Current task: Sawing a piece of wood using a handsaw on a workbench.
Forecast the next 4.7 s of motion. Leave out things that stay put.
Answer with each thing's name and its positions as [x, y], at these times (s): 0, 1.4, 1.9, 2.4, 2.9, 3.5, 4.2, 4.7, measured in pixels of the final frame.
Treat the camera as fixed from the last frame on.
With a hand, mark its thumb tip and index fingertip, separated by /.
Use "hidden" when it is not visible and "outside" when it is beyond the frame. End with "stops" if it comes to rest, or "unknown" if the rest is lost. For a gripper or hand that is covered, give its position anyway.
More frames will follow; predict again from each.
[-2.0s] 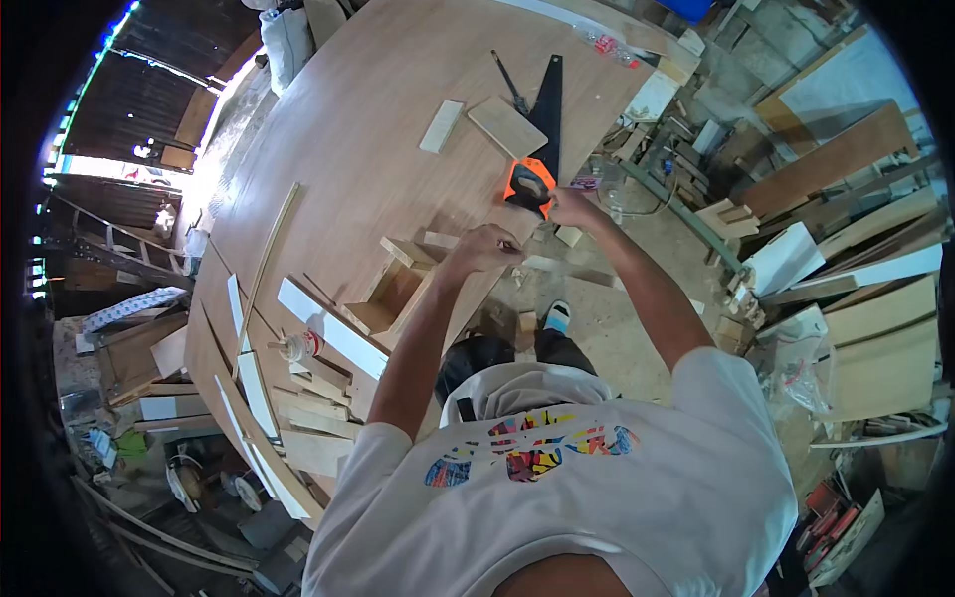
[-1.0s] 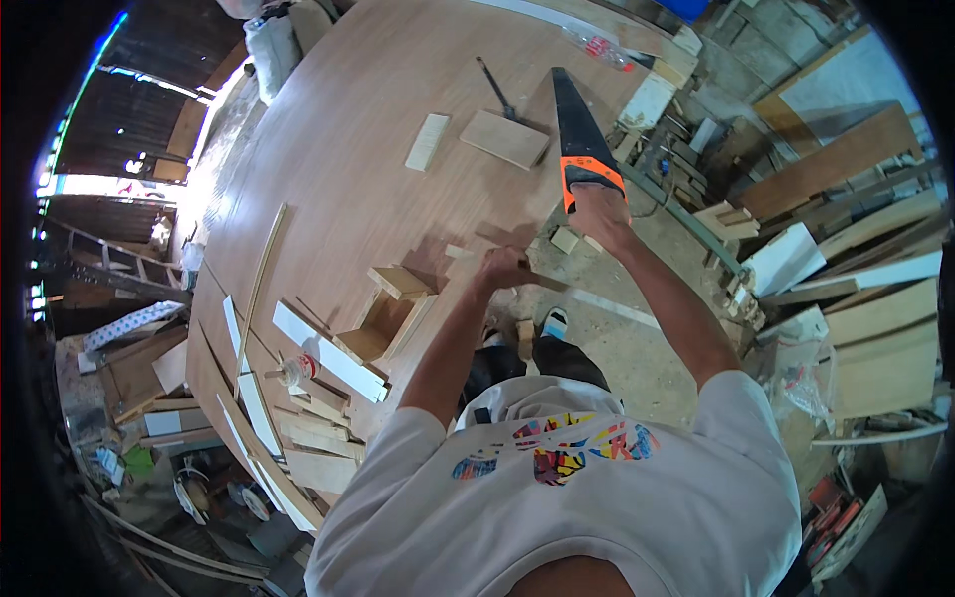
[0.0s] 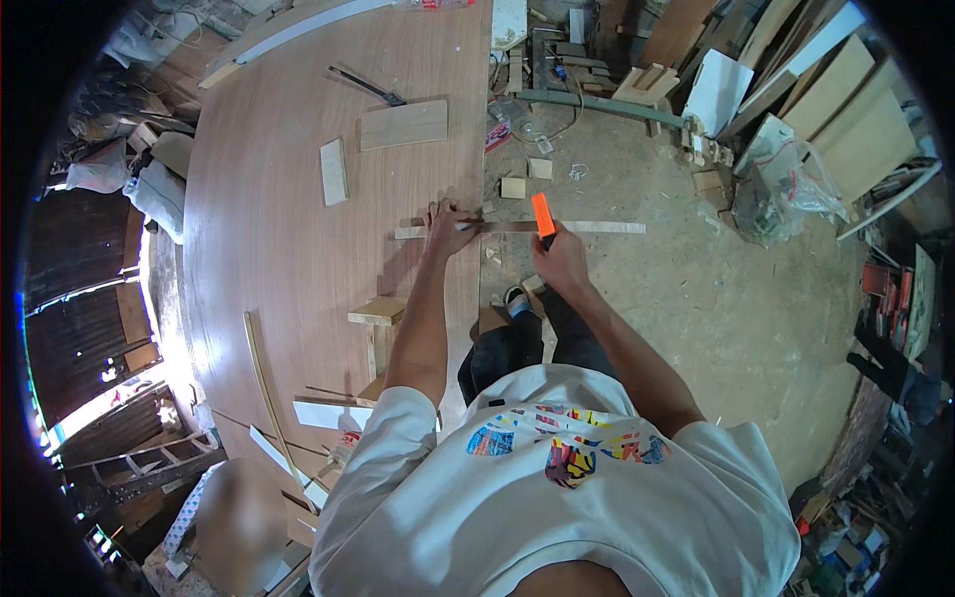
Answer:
handsaw with orange handle: [540, 204] [486, 245] [480, 250] stops
left hand: [483, 231]/[476, 218] [481, 225]/[462, 208] [479, 226]/[460, 214] [464, 211]/[459, 203] stops
right hand: [536, 241]/[547, 240] [469, 305]/[473, 299] [465, 313]/[470, 302] [466, 321]/[470, 314] [466, 318]/[471, 309] [467, 318]/[470, 307] [467, 330]/[469, 319] [464, 328]/[468, 314]

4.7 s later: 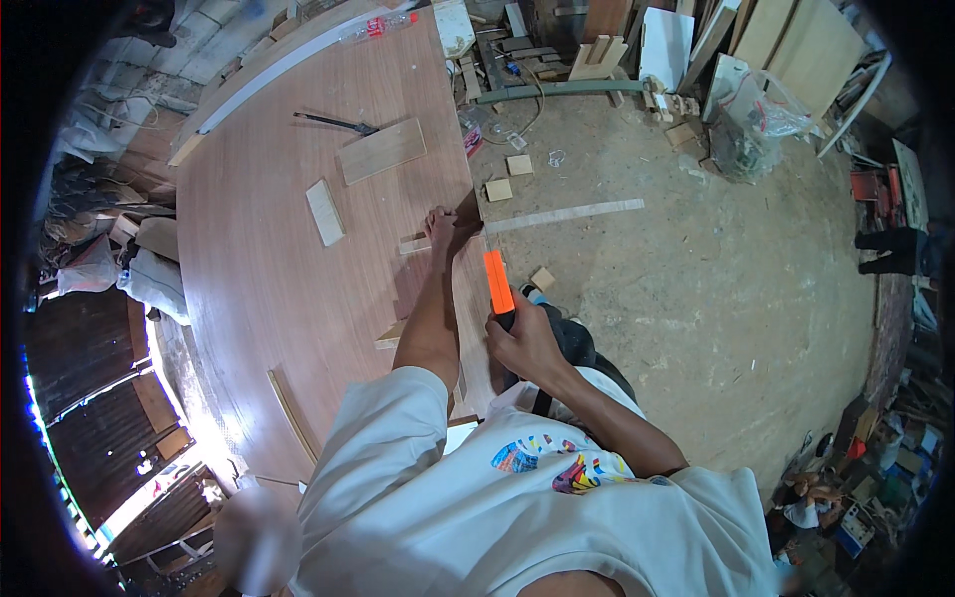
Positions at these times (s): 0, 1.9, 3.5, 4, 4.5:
right hand: [494, 326]/[494, 312] [487, 322]/[486, 300] [495, 307]/[497, 297] [493, 308]/[493, 293] [494, 308]/[493, 284]

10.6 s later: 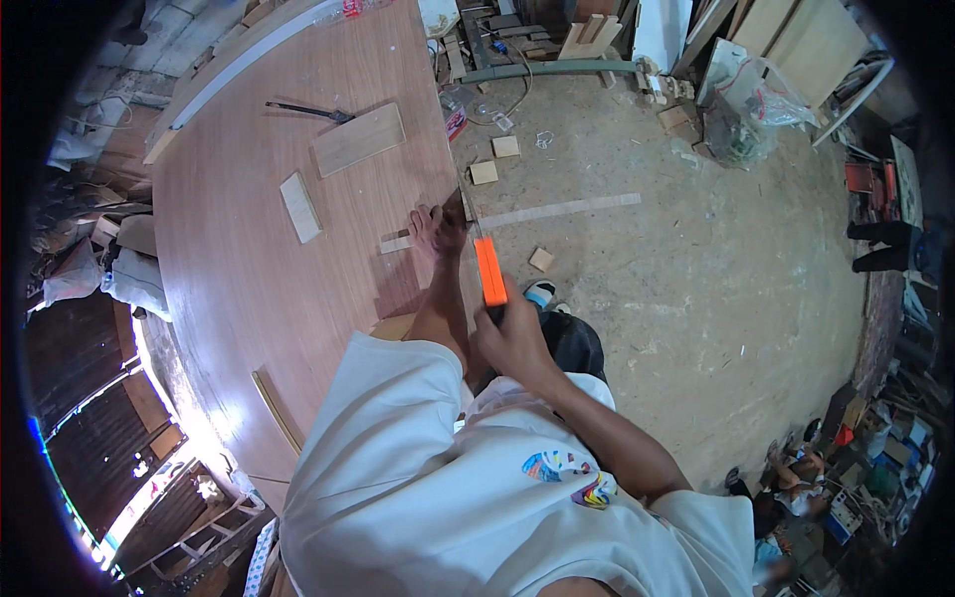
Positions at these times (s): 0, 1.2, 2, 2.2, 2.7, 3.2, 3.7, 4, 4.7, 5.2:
handsaw with orange handle: [483, 242] [473, 220] [473, 280] [468, 269] [475, 251] [467, 253] [476, 261] [460, 249] [476, 289] [474, 295]
right hand: [480, 310]/[484, 288] [469, 280]/[472, 261] [476, 347]/[475, 321] [464, 346]/[465, 318] [469, 322]/[472, 294] [473, 318]/[472, 295] [480, 327]/[478, 310] [460, 315]/[464, 292] [483, 373]/[477, 341] [477, 373]/[473, 339]

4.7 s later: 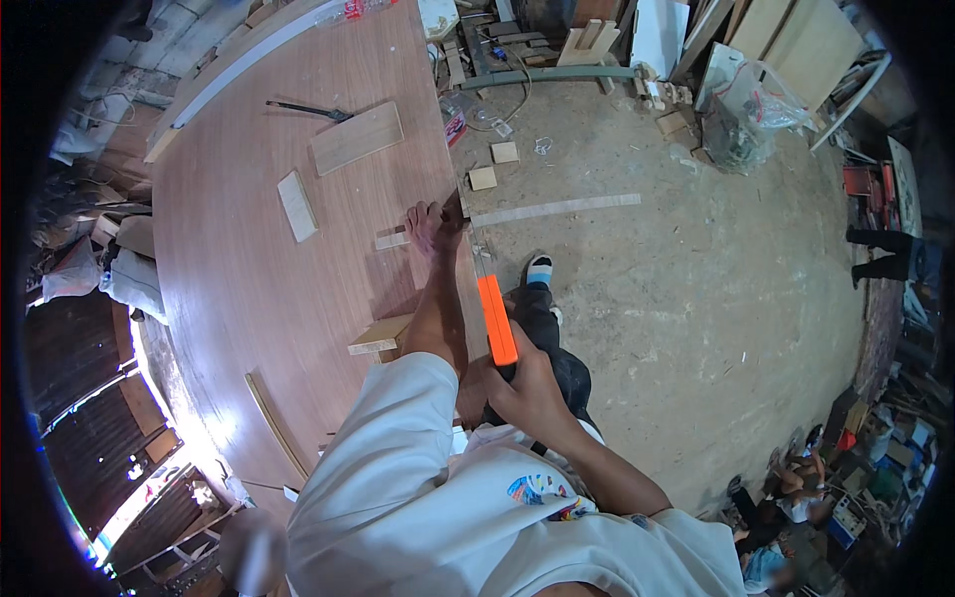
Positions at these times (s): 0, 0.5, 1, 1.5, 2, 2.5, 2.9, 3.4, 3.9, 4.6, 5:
handsaw with orange handle: [486, 279] [485, 284] [485, 278] [484, 241] [474, 220] [495, 217] [492, 280] [494, 254] [517, 297] [492, 288] [483, 244]
long thin wooden strip: [507, 215] [510, 214] [508, 214] [516, 216] [514, 212] [526, 209] [509, 214] [520, 223] [517, 218] stops
left hand: [446, 210]/[441, 214] [451, 210]/[445, 216] [447, 206]/[441, 212] [454, 207]/[448, 208] [454, 203]/[447, 206] [466, 200]/[461, 205] [450, 207]/[443, 212] [461, 209]/[456, 208] stops
right hand: [490, 366]/[485, 333] [483, 366]/[481, 330] [486, 353]/[483, 319] [481, 309]/[482, 282] [473, 276]/[476, 257] [492, 272]/[495, 258] [495, 363]/[491, 340] [494, 326]/[496, 303] [523, 388]/[521, 370] [488, 372]/[488, 332] [480, 313]/[481, 285]

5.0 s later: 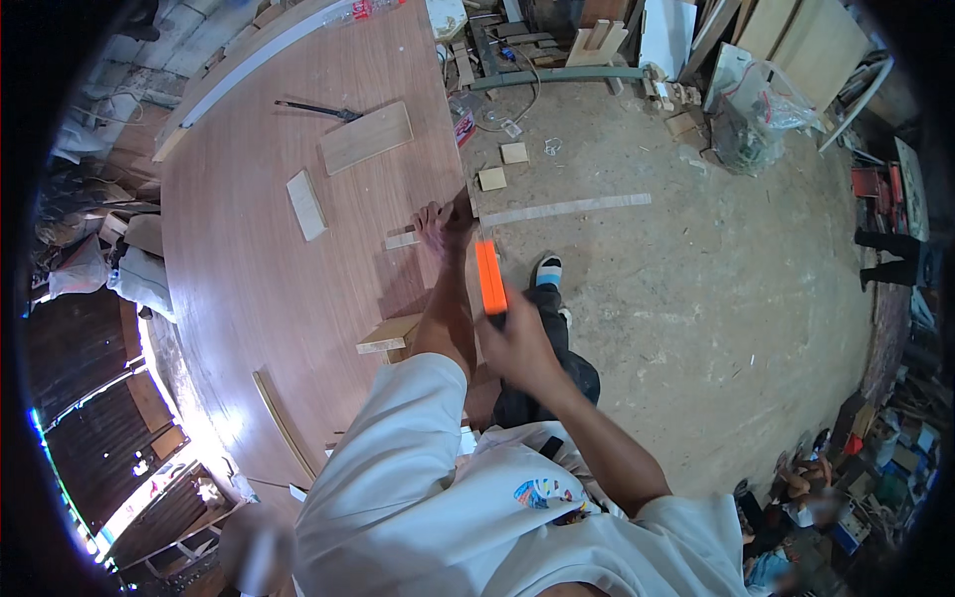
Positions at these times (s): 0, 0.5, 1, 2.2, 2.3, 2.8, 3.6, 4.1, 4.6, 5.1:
handsaw with orange handle: [485, 245] [478, 216] [473, 218] [475, 212] [481, 228] [479, 212] [492, 271] [485, 232] [475, 222] [478, 242]
right hand: [483, 315]/[484, 286] [475, 270]/[476, 251] [468, 272]/[470, 250] [473, 262]/[476, 250] [478, 285]/[479, 273] [477, 265]/[477, 250] [497, 349]/[493, 321] [484, 293]/[482, 276] [475, 279]/[476, 264] [474, 316]/[470, 289]

